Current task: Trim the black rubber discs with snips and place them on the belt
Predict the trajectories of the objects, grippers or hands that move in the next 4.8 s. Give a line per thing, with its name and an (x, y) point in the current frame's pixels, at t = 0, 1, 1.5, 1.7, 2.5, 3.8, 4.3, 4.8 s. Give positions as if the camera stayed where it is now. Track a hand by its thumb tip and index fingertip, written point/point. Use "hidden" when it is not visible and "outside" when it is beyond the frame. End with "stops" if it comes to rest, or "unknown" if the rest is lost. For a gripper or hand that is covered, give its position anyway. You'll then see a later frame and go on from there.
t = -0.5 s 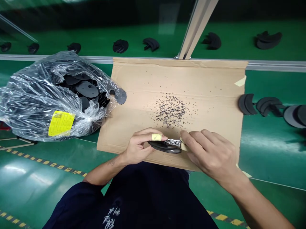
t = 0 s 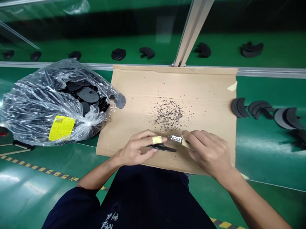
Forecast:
snips with cream handles: (180, 140) (200, 127) (210, 143) (201, 143) (176, 143) (184, 142) (183, 146) (181, 149)
assembled black rubber disc: (162, 148) (167, 98) (167, 58) (158, 57) stops
black crescent rubber piece: (147, 53) (147, 53) (148, 52) (149, 51) (164, 146) (164, 139) (163, 140) (164, 144)
small flat black disc: (120, 101) (120, 101) (120, 101) (120, 101) (120, 101) (163, 130) (162, 131) hidden
left hand: (157, 146)/(168, 137) (167, 93)/(168, 94) (167, 49)/(166, 49) (151, 38)/(146, 37) (155, 133)/(163, 129) (158, 138)/(159, 122) (158, 137)/(159, 125) (157, 144)/(166, 134)
right hand: (186, 135)/(182, 136) (194, 125)/(193, 119) (204, 140)/(204, 132) unknown

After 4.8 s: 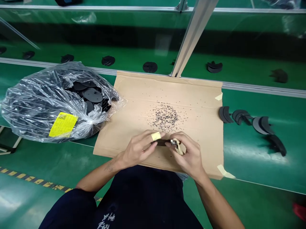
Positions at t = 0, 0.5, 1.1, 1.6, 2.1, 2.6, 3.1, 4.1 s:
snips with cream handles: (177, 146) (180, 157) (180, 158) (181, 147) (173, 147) (175, 146) (182, 138) (176, 145)
black crescent rubber piece: (163, 142) (162, 147) (161, 150) (154, 144) (156, 144) (157, 143) (159, 132) (163, 146)
left hand: (156, 142)/(164, 132) (163, 148)/(170, 138) (162, 151)/(169, 142) (161, 150)/(164, 142) (161, 149)/(164, 139) (162, 147)/(166, 138) (163, 135)/(165, 129) (159, 144)/(167, 138)
right hand: (168, 143)/(169, 141) (171, 149)/(169, 149) (170, 152)/(169, 152) (175, 145)/(173, 141) (175, 145)/(171, 144) (175, 142)/(170, 143) (176, 137)/(175, 132) (178, 139)/(176, 139)

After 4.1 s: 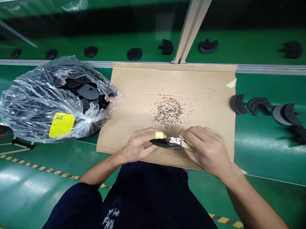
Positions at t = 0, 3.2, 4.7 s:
snips with cream handles: (180, 142) (228, 145) (190, 134)
black crescent rubber piece: (165, 144) (154, 55) (154, 55)
black crescent rubber piece: (166, 46) (162, 32) (172, 138)
left hand: (161, 142)/(169, 135) (158, 31)/(158, 33) (127, 105)/(126, 108)
right hand: (182, 136)/(180, 136) (213, 137)/(211, 134) (177, 132)/(178, 130)

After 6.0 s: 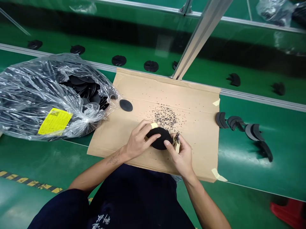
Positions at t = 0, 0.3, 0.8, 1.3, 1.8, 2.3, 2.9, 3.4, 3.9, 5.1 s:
snips with cream handles: (177, 142) (177, 143) (176, 146) (177, 158) (177, 164) (178, 155) (175, 162) (178, 147) (171, 147) (161, 159)
black crescent rubber piece: (160, 139) (160, 139) (159, 141) (163, 148) (164, 155) (162, 149) (155, 159) (157, 146) (156, 148) (161, 143)
left hand: (160, 133)/(160, 127) (161, 134)/(159, 128) (161, 136)/(163, 130) (166, 152)/(171, 140) (160, 151)/(170, 144) (156, 147)/(167, 141) (163, 153)/(163, 153) (158, 147)/(164, 140) (160, 149)/(165, 142) (157, 139)/(165, 138)
right hand: (164, 138)/(167, 138) (164, 139)/(167, 139) (165, 141)/(167, 139) (171, 149)/(168, 147) (171, 153)/(168, 150) (166, 150)/(166, 149) (163, 154)/(164, 154) (174, 145)/(170, 140) (174, 143)/(170, 142) (169, 148)/(163, 150)

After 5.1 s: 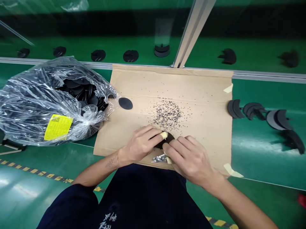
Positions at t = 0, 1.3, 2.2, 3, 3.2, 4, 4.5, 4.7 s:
snips with cream handles: (164, 159) (174, 140) (182, 140) (218, 150) (216, 149) (179, 138) (188, 144) (185, 143)
black crescent rubber piece: (165, 140) (163, 141) (165, 136) (156, 54) (146, 57) stops
small flat black disc: (125, 103) (125, 103) (125, 103) (125, 103) (125, 103) (125, 103) (151, 127) (165, 133)
black crescent rubber piece: (162, 51) (162, 51) (162, 51) hidden hidden (160, 140) (170, 147) (168, 150)
left hand: (160, 138)/(168, 135) (165, 143)/(164, 137) (168, 132)/(166, 135) (166, 42)/(159, 48) unknown
right hand: (172, 147)/(166, 149) (175, 137)/(172, 140) (183, 136)/(175, 134) (212, 144)/(212, 139) (210, 143)/(209, 138) (167, 135)/(169, 138) (174, 140)/(183, 147) (170, 140)/(178, 146)

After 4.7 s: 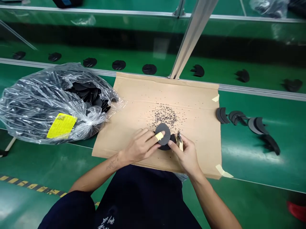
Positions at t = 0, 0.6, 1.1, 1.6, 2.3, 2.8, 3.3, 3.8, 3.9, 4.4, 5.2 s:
snips with cream handles: (180, 141) (175, 143) (174, 145) (173, 145) (177, 160) (177, 160) (177, 148) (170, 148) (170, 148) (168, 144) (179, 138)
small flat black disc: (163, 134) (153, 136) (161, 138) (160, 139) hidden hidden hidden hidden hidden hidden hidden
black crescent rubber piece: (166, 144) (159, 143) (159, 145) (158, 146) (164, 154) (165, 156) (156, 151) (156, 151) (157, 151) (156, 148) (152, 141)
left hand: (160, 144)/(164, 134) (155, 138)/(157, 131) (158, 139)/(165, 131) (157, 140)/(166, 133) (163, 150)/(171, 143) (164, 151)/(169, 145) (161, 152)/(162, 142) (159, 151)/(162, 142) (159, 151)/(162, 142) (160, 146)/(162, 139) (157, 136)/(158, 133)
right hand: (167, 138)/(174, 145) (164, 140)/(170, 146) (162, 142)/(167, 147) (162, 142)/(165, 146) (167, 151)/(164, 148) (167, 152)/(163, 149) (172, 145)/(168, 143) (173, 145)/(172, 148) (173, 145)/(173, 149) (172, 140)/(171, 144) (178, 138)/(175, 131)

